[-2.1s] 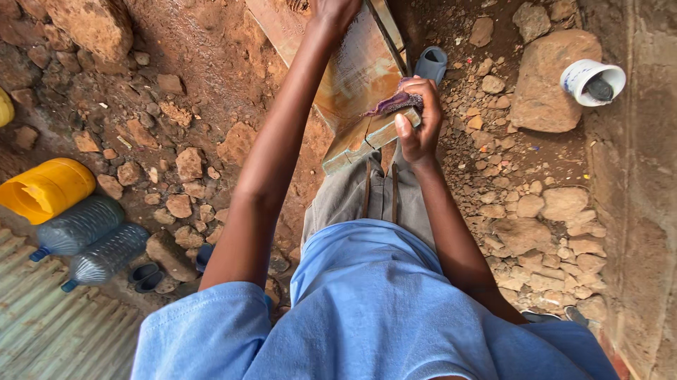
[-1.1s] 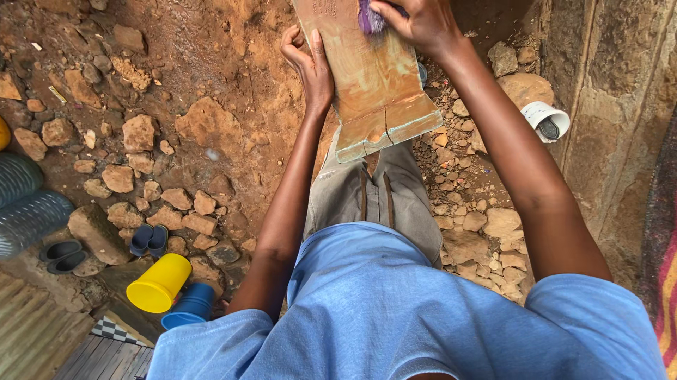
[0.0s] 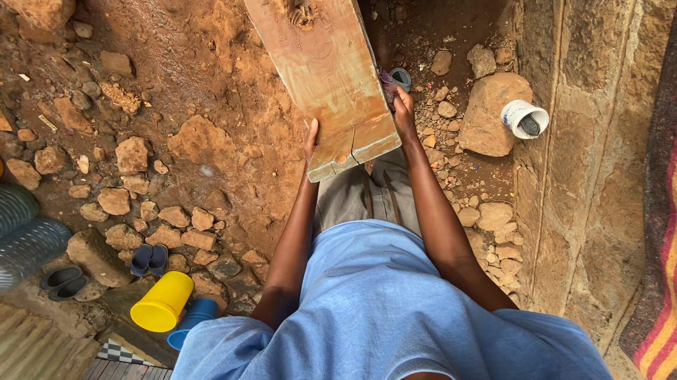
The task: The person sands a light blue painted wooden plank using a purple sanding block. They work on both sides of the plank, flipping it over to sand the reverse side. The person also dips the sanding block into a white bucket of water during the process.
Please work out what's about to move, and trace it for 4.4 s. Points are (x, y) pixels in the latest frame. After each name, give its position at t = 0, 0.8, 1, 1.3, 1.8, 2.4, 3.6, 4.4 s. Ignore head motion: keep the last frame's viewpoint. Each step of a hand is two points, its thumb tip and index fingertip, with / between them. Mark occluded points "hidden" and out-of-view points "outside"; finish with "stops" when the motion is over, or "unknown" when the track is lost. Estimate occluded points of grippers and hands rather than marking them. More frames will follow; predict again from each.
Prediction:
weathered light blue wooden bench: (328, 79) (284, 87) (276, 89) (269, 98) (267, 88) (276, 133) (306, 182) (310, 191)
purple sanding pad: (388, 89) (330, 23) (315, 43) (336, 77) (307, 58) (300, 110) (367, 104) (394, 115)
left hand: (313, 120)/(323, 110) (258, 118)/(255, 103) (249, 123)/(248, 110) (233, 125)/(211, 101) (240, 106)/(224, 113) (154, 77)/(176, 91) (179, 158)/(201, 164) (170, 142)/(185, 152)
right hand: (394, 91)/(390, 83) (322, 20)/(322, 18) (312, 48)/(317, 34) (325, 67)/(329, 72) (295, 82)/(300, 58) (288, 127)/(297, 115) (353, 101)/(362, 106) (378, 112)/(391, 115)

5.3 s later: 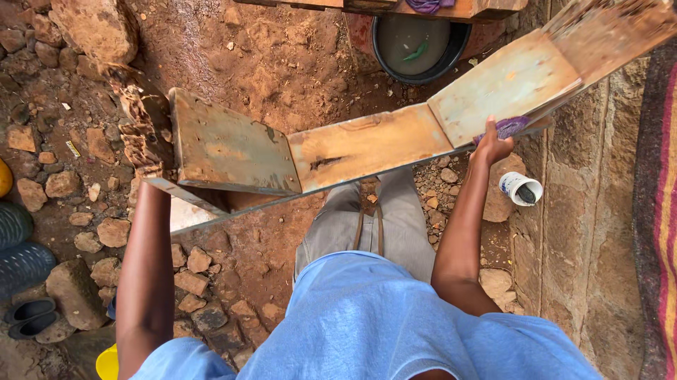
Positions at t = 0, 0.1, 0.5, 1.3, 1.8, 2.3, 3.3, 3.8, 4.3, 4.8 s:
weathered light blue wooden bench: (365, 150) (367, 128) (376, 33) outside outside outside stops
purple sanding pad: (508, 128) (520, 108) (546, 32) outside outside (484, 14) (474, 171) (486, 185) (425, 134) (407, 82)
small white bucket: (520, 189) (520, 189) (520, 189) (520, 189) (520, 189) (520, 189) (520, 189) (509, 159) (464, 76) outside
dark scrub brush with pale bristles: (526, 194) (526, 194) (526, 194) (526, 194) (526, 194) (526, 194) (526, 194) (515, 163) (468, 72) outside
left hand: (142, 115)/(152, 112) (130, 91)/(141, 91) outside outside outside outside (389, 81)/(387, 83) (388, 86)/(387, 88) (431, 87)/(421, 76) (390, 40)/(388, 22)
right hand: (491, 117)/(501, 131) (503, 96)/(511, 108) (536, 1)/(539, 21) outside outside outside (477, 156)/(498, 175) (486, 174)/(494, 177) (441, 125)/(440, 113) (427, 70)/(422, 51)

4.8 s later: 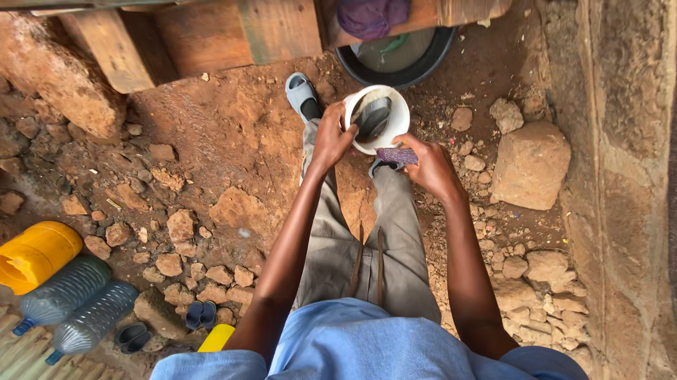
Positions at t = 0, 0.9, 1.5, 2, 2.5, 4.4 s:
purple sanding pad: (397, 156) (306, 36) hidden hidden outside outside
small white bucket: (377, 118) outside outside outside outside outside
dark scrub brush with pale bristles: (372, 118) outside outside outside outside hidden
left hand: (355, 126)/(346, 103) (259, 11)/outside outside outside outside outside
right hand: (411, 164)/(398, 143) (290, 12)/(284, 13) outside outside outside outside

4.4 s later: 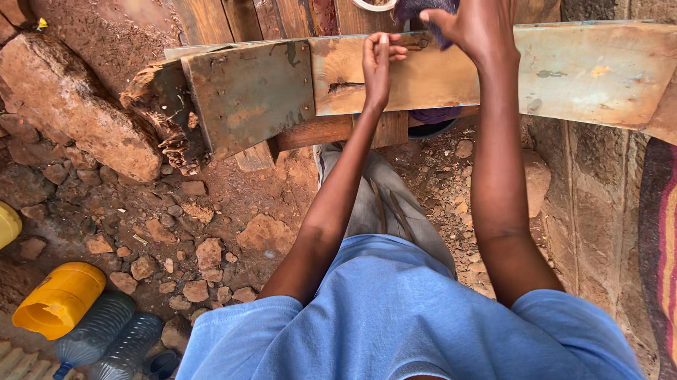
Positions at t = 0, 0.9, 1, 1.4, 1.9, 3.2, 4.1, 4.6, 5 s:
purple sanding pad: (425, 16) (465, 29) (476, 41) (476, 32) (452, 48) (368, 84) (460, 89) (405, 59) (395, 91)
left hand: (384, 40)/(391, 34) (429, 45)/(429, 16) (433, 40)/(434, 10) (430, 42)/(432, 11) (430, 39)/(430, 15) (361, 38)/(353, 13) (371, 48)/(367, 23) (370, 48)/(357, 19) (381, 58)/(376, 38)
right hand: (432, 18)/(456, 1) (462, 38)/(477, 21) (464, 64)/(480, 44) (473, 56)/(478, 38) (465, 28)/(471, 15) (341, 91)/(335, 74) (455, 99)/(442, 81) (415, 74)/(394, 59) (404, 105)/(385, 94)

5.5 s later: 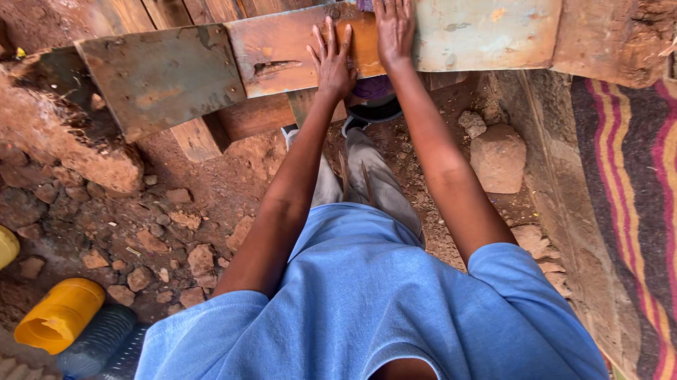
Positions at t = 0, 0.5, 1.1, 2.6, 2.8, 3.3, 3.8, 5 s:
purple sanding pad: (370, 5) (370, 59) (303, 42) (298, 92) (360, 72) (351, 54) (360, 57) outside
left hand: (355, 70)/(349, 25) (344, 68)/(338, 25) (253, 52)/(245, 37) (265, 64)/(263, 35) (267, 60)/(264, 34) (273, 66)/(265, 31) (269, 53)/(241, 25) (473, 7)/outside
right hand: (392, 16)/outside (370, 76)/(357, 59) (308, 54)/(290, 33) (312, 105)/(283, 102) (352, 83)/(341, 64) (355, 71)/(332, 50) (363, 65)/(344, 52) (530, 24)/outside

